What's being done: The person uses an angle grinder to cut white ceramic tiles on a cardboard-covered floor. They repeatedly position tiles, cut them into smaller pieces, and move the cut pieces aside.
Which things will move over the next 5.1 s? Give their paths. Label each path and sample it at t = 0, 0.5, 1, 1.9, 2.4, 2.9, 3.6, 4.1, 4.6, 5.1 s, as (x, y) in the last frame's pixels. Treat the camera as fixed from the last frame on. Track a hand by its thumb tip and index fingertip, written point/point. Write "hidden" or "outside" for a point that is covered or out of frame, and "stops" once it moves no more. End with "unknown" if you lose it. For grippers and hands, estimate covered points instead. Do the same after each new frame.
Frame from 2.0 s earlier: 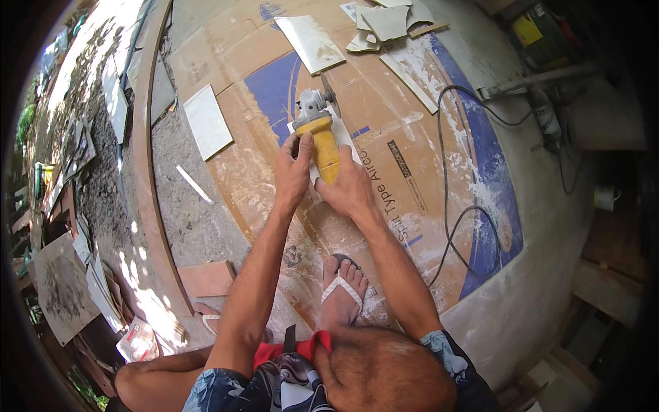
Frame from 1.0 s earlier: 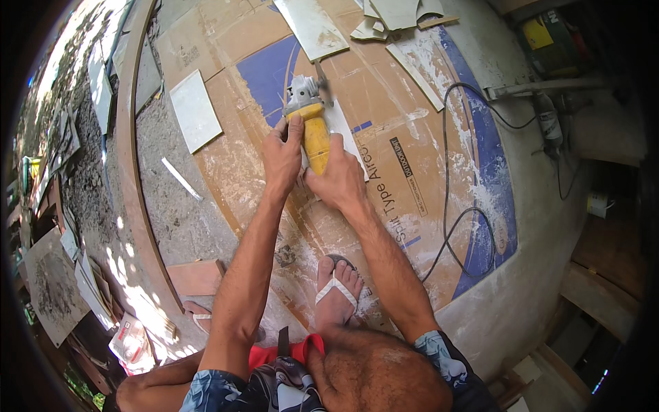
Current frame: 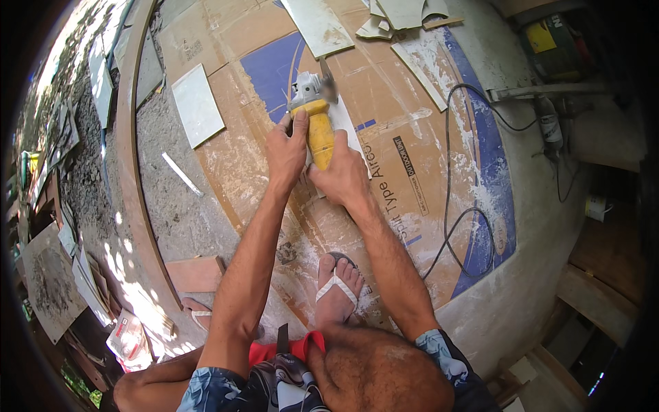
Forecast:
yellow angle grinder: (315, 113) (315, 115) (316, 116) (320, 124) (321, 128) (323, 132) (327, 139) (329, 143) (331, 149) (333, 153)
left hand: (303, 110)/(307, 115) (303, 110)/(305, 114) (304, 112)/(306, 117) (308, 121)/(309, 123) (309, 125)/(309, 127) (312, 129)/(311, 131) (314, 136)/(312, 143) (317, 142)/(314, 150) (319, 147)/(316, 156) (320, 151)/(319, 158)

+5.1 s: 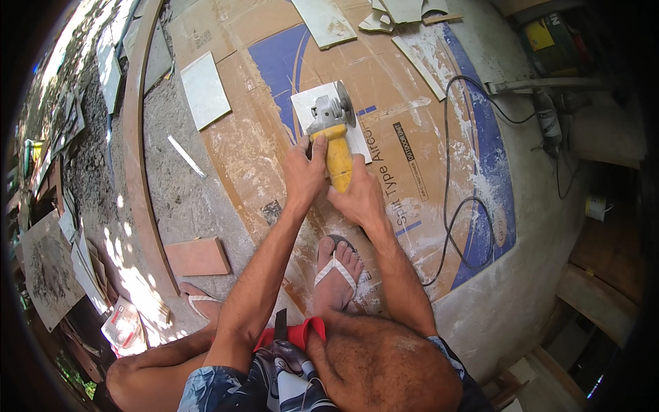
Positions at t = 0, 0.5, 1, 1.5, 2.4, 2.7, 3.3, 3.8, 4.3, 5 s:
yellow angle grinder: (334, 138) (334, 142) (337, 147) (339, 151) (339, 154) (341, 156) (341, 162) (340, 160) (344, 166) (346, 172)
left hand: (322, 134)/(320, 143) (323, 140)/(320, 145) (325, 145)/(323, 150) (327, 150)/(323, 160) (328, 153)/(325, 159) (329, 156)/(324, 164) (331, 162)/(327, 170) (329, 160)/(327, 166) (331, 166)/(328, 173) (334, 173)/(328, 176)
right hand: (332, 188)/(351, 167) (333, 192)/(352, 173) (336, 197)/(355, 175) (338, 202)/(356, 180) (339, 205)/(357, 185) (339, 207)/(358, 186) (341, 212)/(359, 191) (340, 211)/(358, 189) (342, 217)/(361, 194) (343, 222)/(363, 198)

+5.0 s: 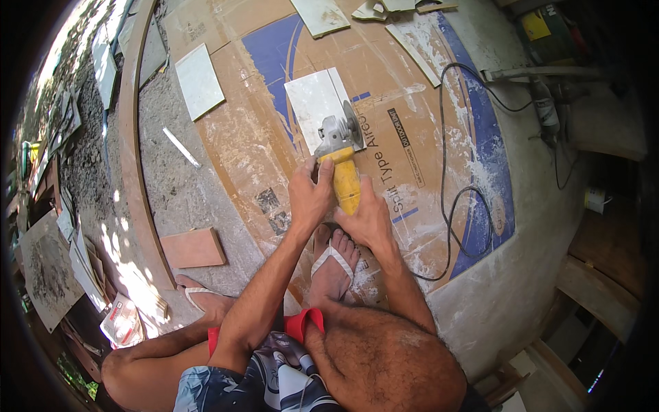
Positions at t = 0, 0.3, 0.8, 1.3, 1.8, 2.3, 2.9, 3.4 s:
yellow angle grinder: (342, 160) (342, 162) (344, 166) (344, 168) (347, 175) (372, 193) (397, 161) (428, 129)
left hand: (329, 160)/(324, 164) (330, 162)/(324, 168) (332, 165)/(326, 172) (333, 168)/(327, 172) (336, 177)/(330, 172) (386, 211)/(361, 196) (410, 186)/(397, 180) (353, 160)/(350, 120)
right hand: (340, 210)/(359, 186) (340, 212)/(360, 187) (341, 216)/(361, 192) (342, 218)/(362, 194) (344, 226)/(363, 200) (355, 235)/(380, 218) (379, 202)/(406, 188) (411, 165)/(434, 156)

